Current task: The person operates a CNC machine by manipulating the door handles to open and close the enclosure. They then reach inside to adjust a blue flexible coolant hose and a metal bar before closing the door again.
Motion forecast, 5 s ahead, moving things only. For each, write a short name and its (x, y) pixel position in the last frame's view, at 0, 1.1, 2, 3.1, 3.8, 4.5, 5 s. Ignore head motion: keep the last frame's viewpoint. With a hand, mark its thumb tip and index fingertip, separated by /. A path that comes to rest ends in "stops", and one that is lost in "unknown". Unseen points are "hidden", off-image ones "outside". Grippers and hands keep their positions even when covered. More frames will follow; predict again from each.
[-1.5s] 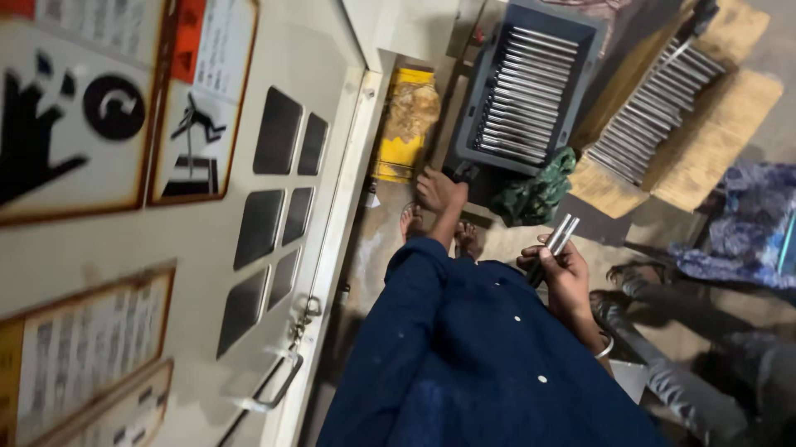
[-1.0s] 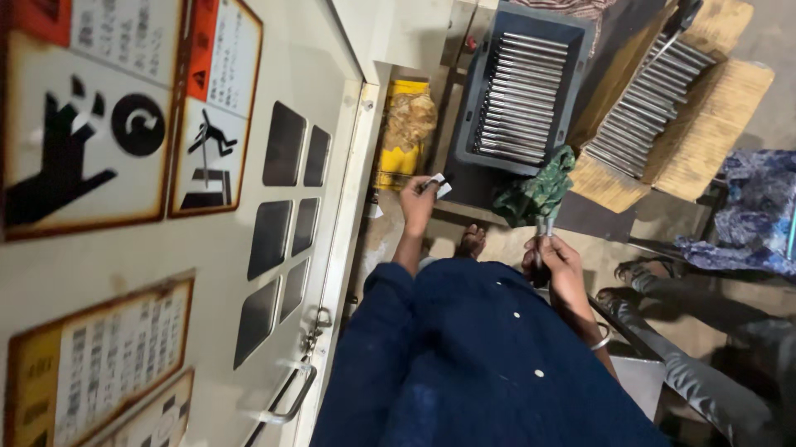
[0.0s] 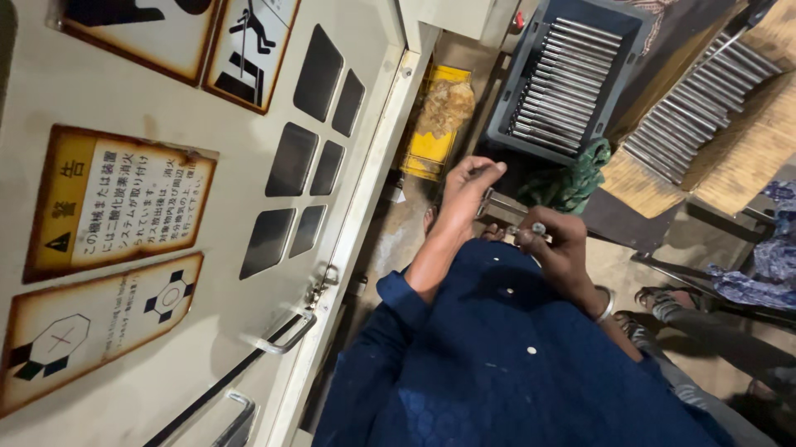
bunch of shiny metal rods: (532, 233) (514, 211) (522, 207) (535, 213) (630, 191) (677, 210) (602, 112)
small metal gauge: (484, 199) (498, 204) (507, 200) (513, 205) (488, 171) (493, 162) (496, 156)
left hand: (503, 162)/(498, 163) (518, 183)/(516, 179) (522, 182)/(517, 176) (536, 184)/(530, 178) (503, 155)/(498, 143) (520, 158)/(503, 148) (436, 149)/(452, 150)
right hand: (514, 231)/(522, 231) (506, 216)/(513, 216) (506, 212)/(505, 207) (519, 213)/(522, 212) (595, 182)/(605, 174) (657, 161)/(684, 164) (589, 98)/(600, 82)

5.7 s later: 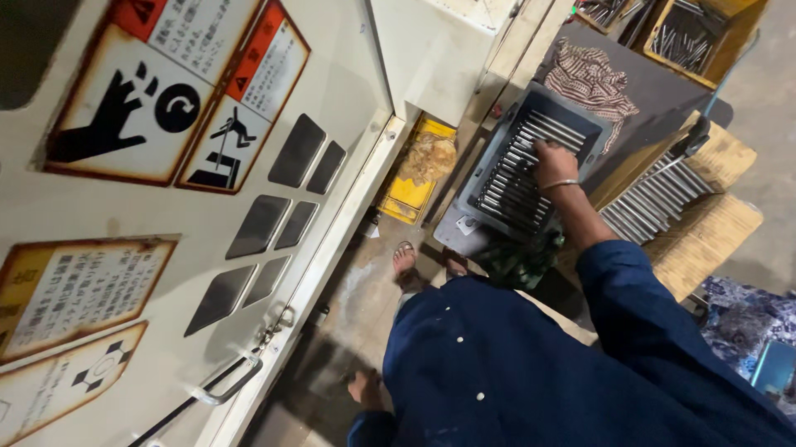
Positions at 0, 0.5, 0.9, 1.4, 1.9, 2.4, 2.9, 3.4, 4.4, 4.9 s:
green rag: (520, 261) (520, 261) (520, 261) (518, 256) (531, 254) (550, 272) (539, 268) (547, 243) (519, 272) hidden
left hand: (357, 360)/(366, 361) (365, 337)/(360, 338) (366, 334)/(353, 337) (371, 279)/(371, 283) (473, 241)/(473, 237) (539, 237)/(537, 253) (537, 267)/(538, 262) (437, 244)/(450, 250) (335, 337)/(349, 324) outside
right hand: (534, 160)/(531, 146) (514, 157)/(519, 144) (500, 151)/(515, 130) (497, 267)/(520, 250) (516, 273)/(530, 260) (511, 279)/(519, 276) (542, 282)/(555, 261) (555, 247)/(561, 228) (518, 206)/(542, 200) (272, 340)/(261, 310)

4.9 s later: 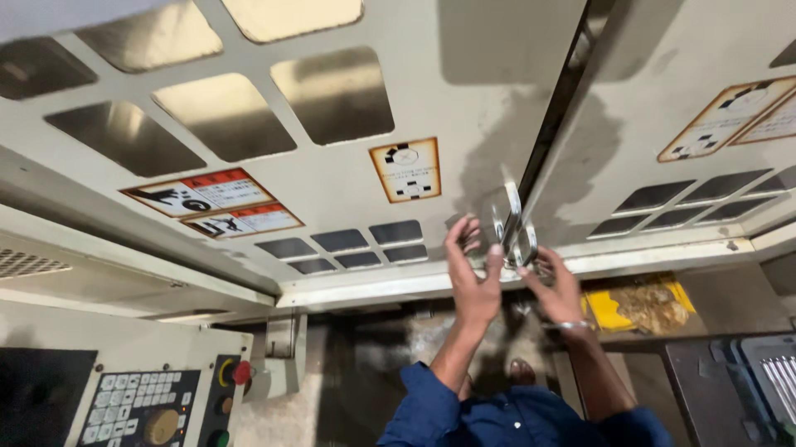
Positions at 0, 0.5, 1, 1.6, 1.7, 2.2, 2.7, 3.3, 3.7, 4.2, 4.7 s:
left hand: (496, 249)/(467, 224) (521, 224)/(521, 225) (517, 221)/(513, 230) (520, 217)/(513, 228) (522, 217)/(514, 226) (535, 206)/(548, 213) (537, 204)/(535, 225) (527, 208)/(515, 233) stops
right hand: (523, 275)/(536, 253) (526, 235)/(513, 248) (502, 247)/(499, 243) (501, 246)/(497, 240) (504, 247)/(498, 239) (492, 244)/(489, 234) (497, 237)/(496, 227) (495, 247)/(493, 245) (493, 247)/(492, 244) (491, 248)/(491, 254) (491, 247)/(492, 257)

